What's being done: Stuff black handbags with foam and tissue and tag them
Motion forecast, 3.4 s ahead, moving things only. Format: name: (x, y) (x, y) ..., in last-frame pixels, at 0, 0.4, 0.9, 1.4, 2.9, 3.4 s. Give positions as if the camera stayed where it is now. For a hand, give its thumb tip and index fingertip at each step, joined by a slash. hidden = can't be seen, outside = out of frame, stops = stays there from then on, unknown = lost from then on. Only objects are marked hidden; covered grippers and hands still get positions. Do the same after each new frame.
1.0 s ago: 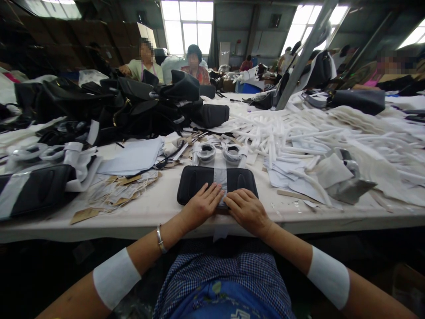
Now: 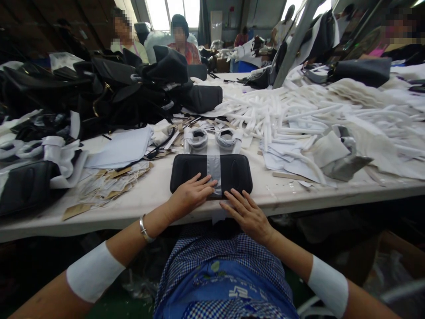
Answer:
white tissue strip: (214, 177) (215, 187) (214, 187) (214, 187) (214, 180) (214, 179)
left hand: (206, 195)/(214, 193) (206, 194)/(214, 193) (206, 197)/(214, 194) (217, 187)/(221, 167) (209, 187)/(219, 154) (201, 183)/(217, 164)
right hand: (237, 214)/(221, 208) (225, 223)/(216, 220) (220, 226)/(209, 224) (218, 225)/(209, 222) (218, 170)/(216, 171) (217, 162)/(217, 163)

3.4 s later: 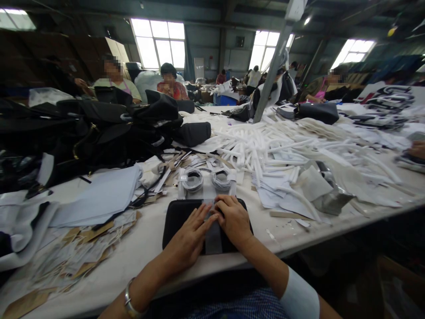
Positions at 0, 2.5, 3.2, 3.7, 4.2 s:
black handbag: (207, 224) (199, 220) (201, 224) stops
white tissue strip: (213, 232) (211, 213) stops
left hand: (198, 237)/(216, 215) (213, 241)/(220, 220) (212, 238)/(218, 217) stops
right hand: (215, 208)/(214, 210) (340, 229)/(331, 224) (221, 213)/(234, 240) unknown

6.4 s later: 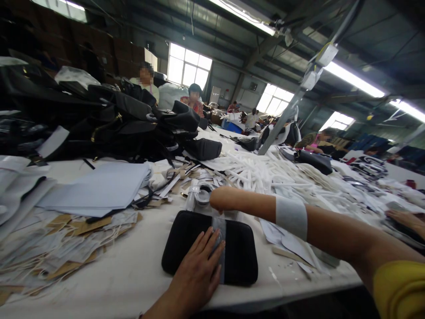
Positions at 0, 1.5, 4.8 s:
white tissue strip: (218, 239) (222, 248) hidden
left hand: (213, 264)/(226, 243) (215, 254)/(224, 237) unknown
right hand: (221, 215)/(216, 211) (252, 247)/(253, 227) unknown

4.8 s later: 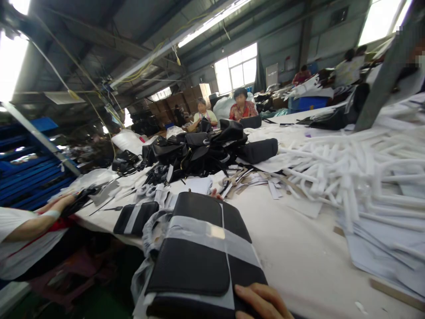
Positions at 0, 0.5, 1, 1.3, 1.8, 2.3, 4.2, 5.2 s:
black handbag: hidden (220, 234) (242, 204) (249, 239) (249, 243) (249, 247) (250, 224) (299, 196)
white tissue strip: hidden hidden (247, 191) (253, 233) (255, 236) (255, 238) (256, 214) (294, 200)

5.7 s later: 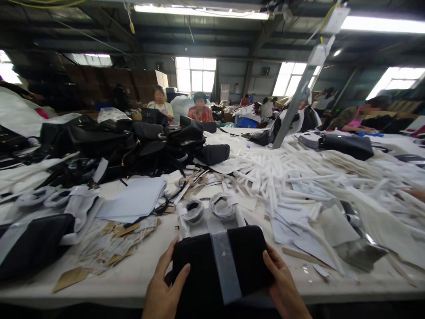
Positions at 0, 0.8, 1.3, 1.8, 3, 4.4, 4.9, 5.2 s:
black handbag: (221, 264) (222, 199) (205, 210) (213, 238) (215, 234) stops
white tissue strip: (225, 264) (215, 214) (208, 209) (214, 237) (215, 233) stops
left hand: (187, 259)/(176, 238) (196, 217)/(184, 200) unknown
right hand: (265, 247)/(260, 237) (267, 225)/(266, 204) (262, 222)/(254, 209) (264, 226)/(252, 216) unknown

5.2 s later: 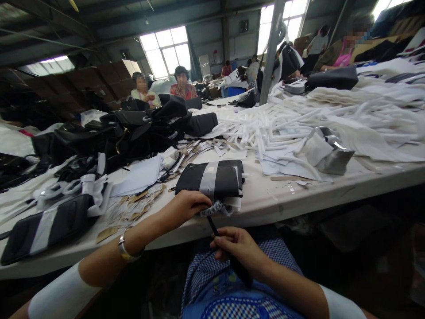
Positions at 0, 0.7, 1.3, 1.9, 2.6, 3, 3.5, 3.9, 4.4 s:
black leather tag with strap: (234, 259) (233, 229) (214, 193) (215, 203) (215, 206) (211, 203) (211, 206) (210, 209) (211, 210)
left hand: (207, 207)/(214, 208) (205, 193)/(203, 186) (204, 198)/(203, 190) (200, 199)/(198, 206) (205, 198)/(206, 197) (200, 201)/(207, 199) (206, 205)/(206, 202) (204, 204)/(208, 202) (204, 203)/(202, 196)
right hand: (215, 237)/(212, 237) (216, 222)/(210, 215) (205, 203)/(204, 199) (208, 212)/(208, 205) (212, 211)/(208, 206) (212, 211)/(206, 208) (212, 208)/(205, 209) (210, 207)/(212, 218) (211, 205)/(205, 202)

